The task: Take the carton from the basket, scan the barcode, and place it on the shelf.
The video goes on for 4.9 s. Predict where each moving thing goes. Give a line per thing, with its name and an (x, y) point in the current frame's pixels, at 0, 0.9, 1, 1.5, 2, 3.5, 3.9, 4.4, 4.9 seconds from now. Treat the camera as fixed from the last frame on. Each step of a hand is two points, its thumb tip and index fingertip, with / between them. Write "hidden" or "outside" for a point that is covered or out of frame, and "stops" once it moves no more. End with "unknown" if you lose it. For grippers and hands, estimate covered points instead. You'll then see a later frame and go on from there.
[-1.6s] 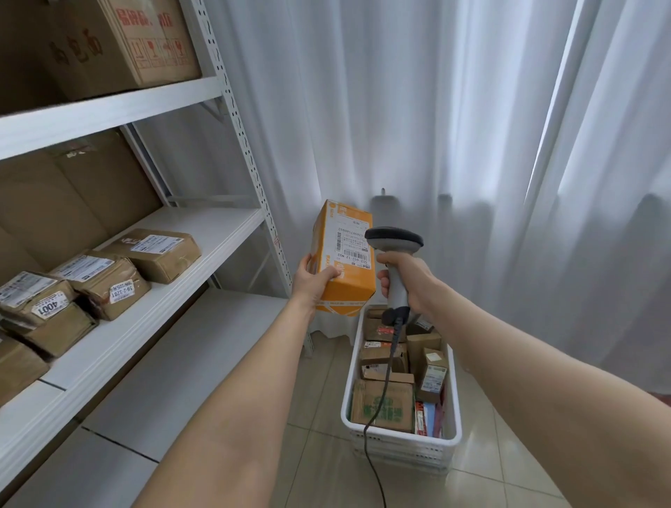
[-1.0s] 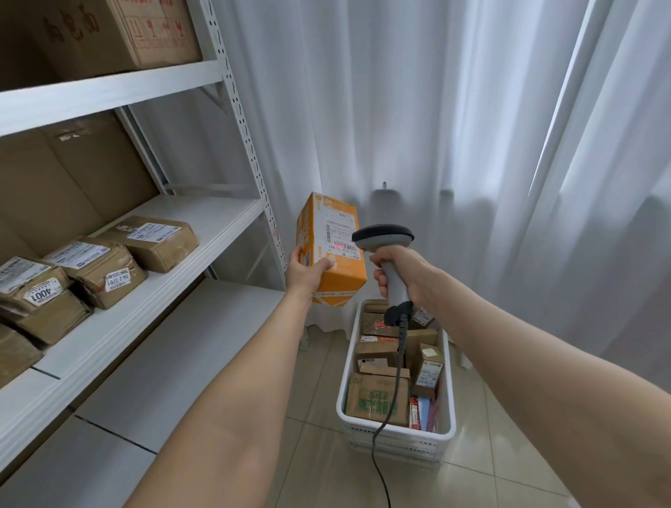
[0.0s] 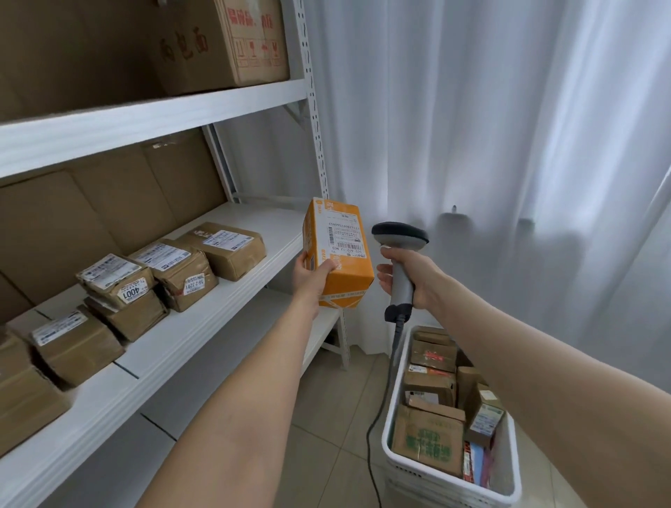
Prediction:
orange carton: (339, 251) (273, 209) (269, 211) (253, 223) (245, 225) hidden hidden hidden hidden
corded barcode scanner: (401, 260) (319, 201) (313, 201) (291, 206) (279, 208) (522, 321) (539, 376) (524, 408) (520, 412)
left hand: (332, 259)/(309, 252) (288, 193)/(263, 205) (283, 194)/(259, 206) (266, 206)/(258, 218) (258, 215)/(256, 219) (472, 308)/(458, 297) (495, 371)/(482, 353) (502, 415)/(496, 385) (491, 410)/(485, 382)
right hand: (376, 255)/(380, 259) (304, 198)/(312, 200) (298, 197)/(307, 199) (278, 204)/(285, 207) (267, 205)/(274, 210) (510, 307)/(513, 319) (528, 360)/(530, 372) (514, 396)/(513, 401) (511, 400)/(508, 405)

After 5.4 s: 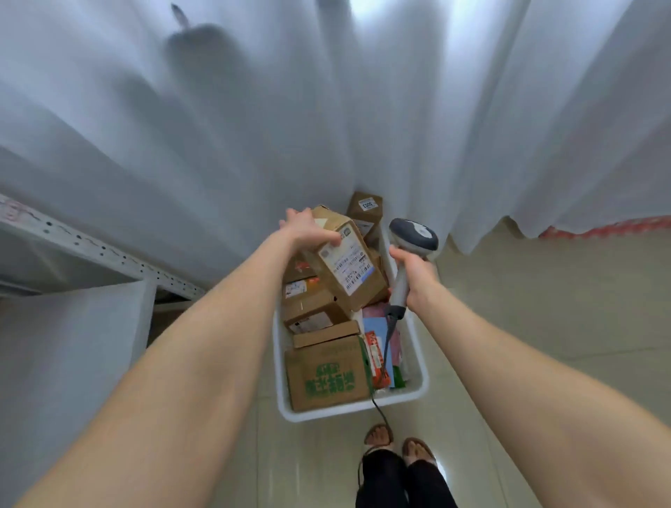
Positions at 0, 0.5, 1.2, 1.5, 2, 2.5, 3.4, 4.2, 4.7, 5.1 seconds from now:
corded barcode scanner: (407, 260) (376, 230) (443, 375) (446, 427) hidden hidden hidden hidden hidden hidden
oblong brown carton with green-edged label: (344, 259) (278, 237) (243, 447) outside outside outside outside outside hidden hidden
left hand: (338, 240)/(312, 222) (253, 164)/(245, 170) (292, 445)/(168, 316) outside/(171, 407) outside outside/(39, 481) outside outside unknown
right hand: (384, 248)/(397, 253) (336, 226)/(335, 228) (358, 403)/(361, 349) (352, 462)/(357, 384) unknown

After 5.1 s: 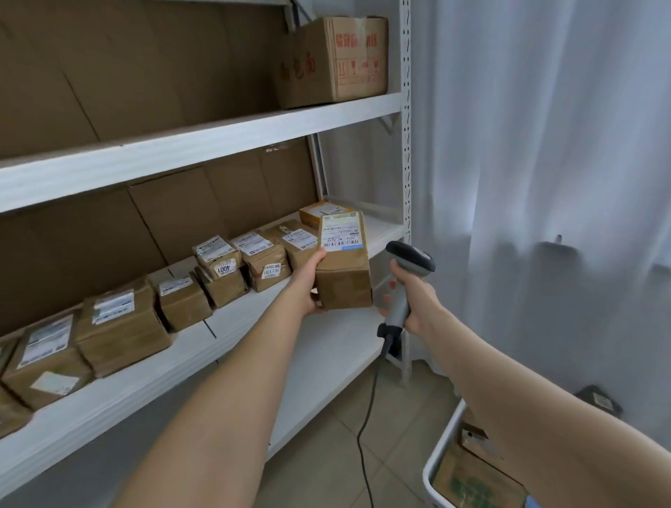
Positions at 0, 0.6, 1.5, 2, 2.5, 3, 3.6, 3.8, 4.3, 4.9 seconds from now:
corded barcode scanner: (404, 281) (344, 215) (343, 207) (342, 210) (334, 202) (324, 208) (356, 220) (392, 239) (521, 311) (642, 425)
oblong brown carton with green-edged label: (343, 260) (310, 215) (304, 226) (304, 224) (305, 227) (300, 228) (291, 229) stops
left hand: (331, 248)/(329, 266) (293, 200)/(294, 214) (248, 184)/(264, 203) (277, 200)/(262, 196) (285, 208)/(275, 211) (288, 210)/(286, 208) (309, 192)/(304, 183) (349, 212)/(347, 204) (460, 275)/(452, 267) (564, 393)/(552, 373)
right hand: (386, 263)/(393, 274) (328, 201)/(338, 211) (329, 193)/(341, 205) (325, 197)/(334, 205) (319, 193)/(327, 199) (309, 196)/(318, 206) (342, 207)/(347, 217) (377, 224)/(382, 235) (505, 295)/(507, 301) (622, 403)/(619, 409)

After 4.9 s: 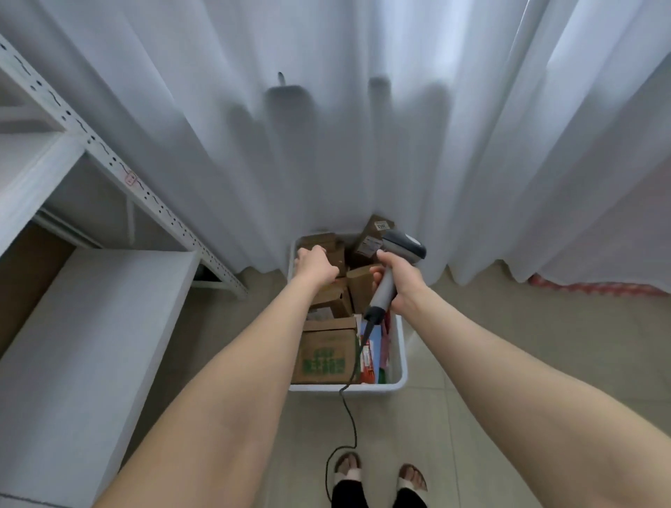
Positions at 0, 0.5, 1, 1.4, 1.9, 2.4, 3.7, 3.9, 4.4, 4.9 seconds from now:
corded barcode scanner: (392, 268) (388, 290) (375, 311) (374, 312) (368, 270) (366, 191) (328, 90) (318, 95) (314, 87) (296, 100)
flat brown carton: (329, 325) (329, 325) (329, 325) (325, 321) (324, 269) (296, 183) (268, 90) (268, 99) (267, 106) (251, 117)
left hand: (334, 269)/(321, 251) (342, 305)/(335, 295) (355, 332)/(342, 314) (340, 319)/(340, 310) (327, 274)/(336, 255) (304, 194)/(314, 166) (260, 110)/(244, 99) (260, 119)/(247, 108) (255, 128)/(246, 115) (237, 142)/(228, 129)
right hand: (374, 255)/(374, 263) (374, 281)/(374, 287) (364, 305)/(365, 309) (363, 306)/(364, 310) (354, 255)/(359, 265) (339, 175)/(351, 188) (292, 75)/(297, 93) (285, 92)/(286, 97) (281, 91)/(279, 100) (258, 110)/(255, 117)

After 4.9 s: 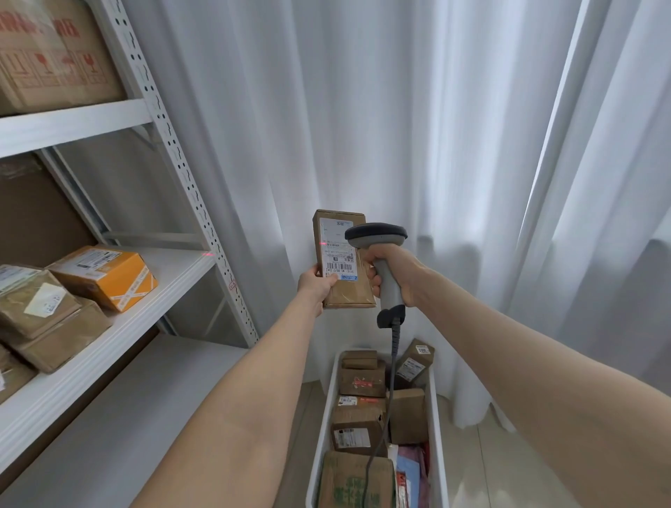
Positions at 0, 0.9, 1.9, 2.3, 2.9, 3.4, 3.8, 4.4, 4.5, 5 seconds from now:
corded barcode scanner: (384, 260) (403, 343) outside outside outside (132, 310) (300, 340) (429, 374) (430, 374) (414, 395)
flat brown carton: (343, 259) (314, 312) outside outside outside stops
left hand: (336, 274)/(329, 265) (307, 345)/(306, 335) outside outside outside (72, 305)/(70, 289) (245, 329)/(241, 311) (371, 368)/(361, 352) (373, 371)/(364, 355) (373, 405)/(365, 389)
right hand: (362, 263)/(359, 266) (371, 338)/(375, 337) outside outside outside (113, 306)/(115, 310) (285, 331)/(286, 334) (413, 359)/(413, 368) (415, 361)/(415, 369) (403, 384)/(403, 390)

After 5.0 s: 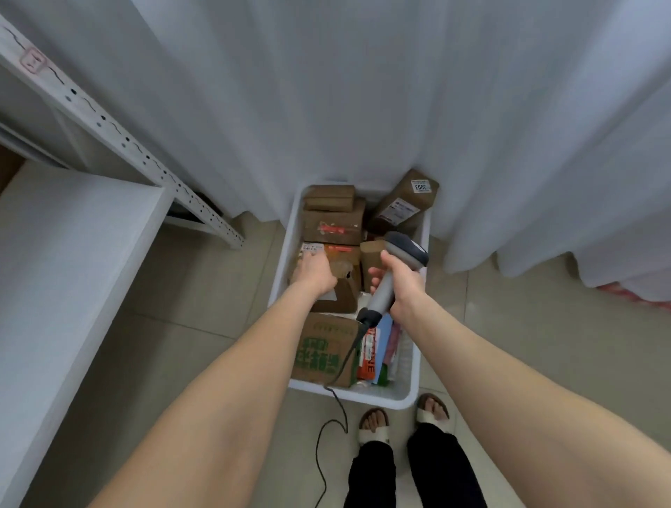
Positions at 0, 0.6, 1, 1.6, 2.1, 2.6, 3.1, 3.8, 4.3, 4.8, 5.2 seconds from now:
corded barcode scanner: (394, 272) (381, 283) (381, 280) (391, 210) (335, 155) (280, 67) outside outside hidden hidden hidden
large square crumpled brown carton: (333, 287) (322, 283) (325, 281) (300, 214) (201, 123) outside outside (105, 51) (123, 48) (135, 47) (110, 46)
left hand: (330, 280)/(321, 254) (336, 287)/(333, 247) (334, 276)/(331, 253) (268, 159)/(261, 169) (57, 48)/(56, 104) outside outside outside outside outside outside
right hand: (378, 255)/(378, 262) (368, 276)/(370, 282) (368, 272)/(369, 277) (360, 187)/(383, 203) (286, 60)/(318, 139) outside/(264, 75) outside outside unknown

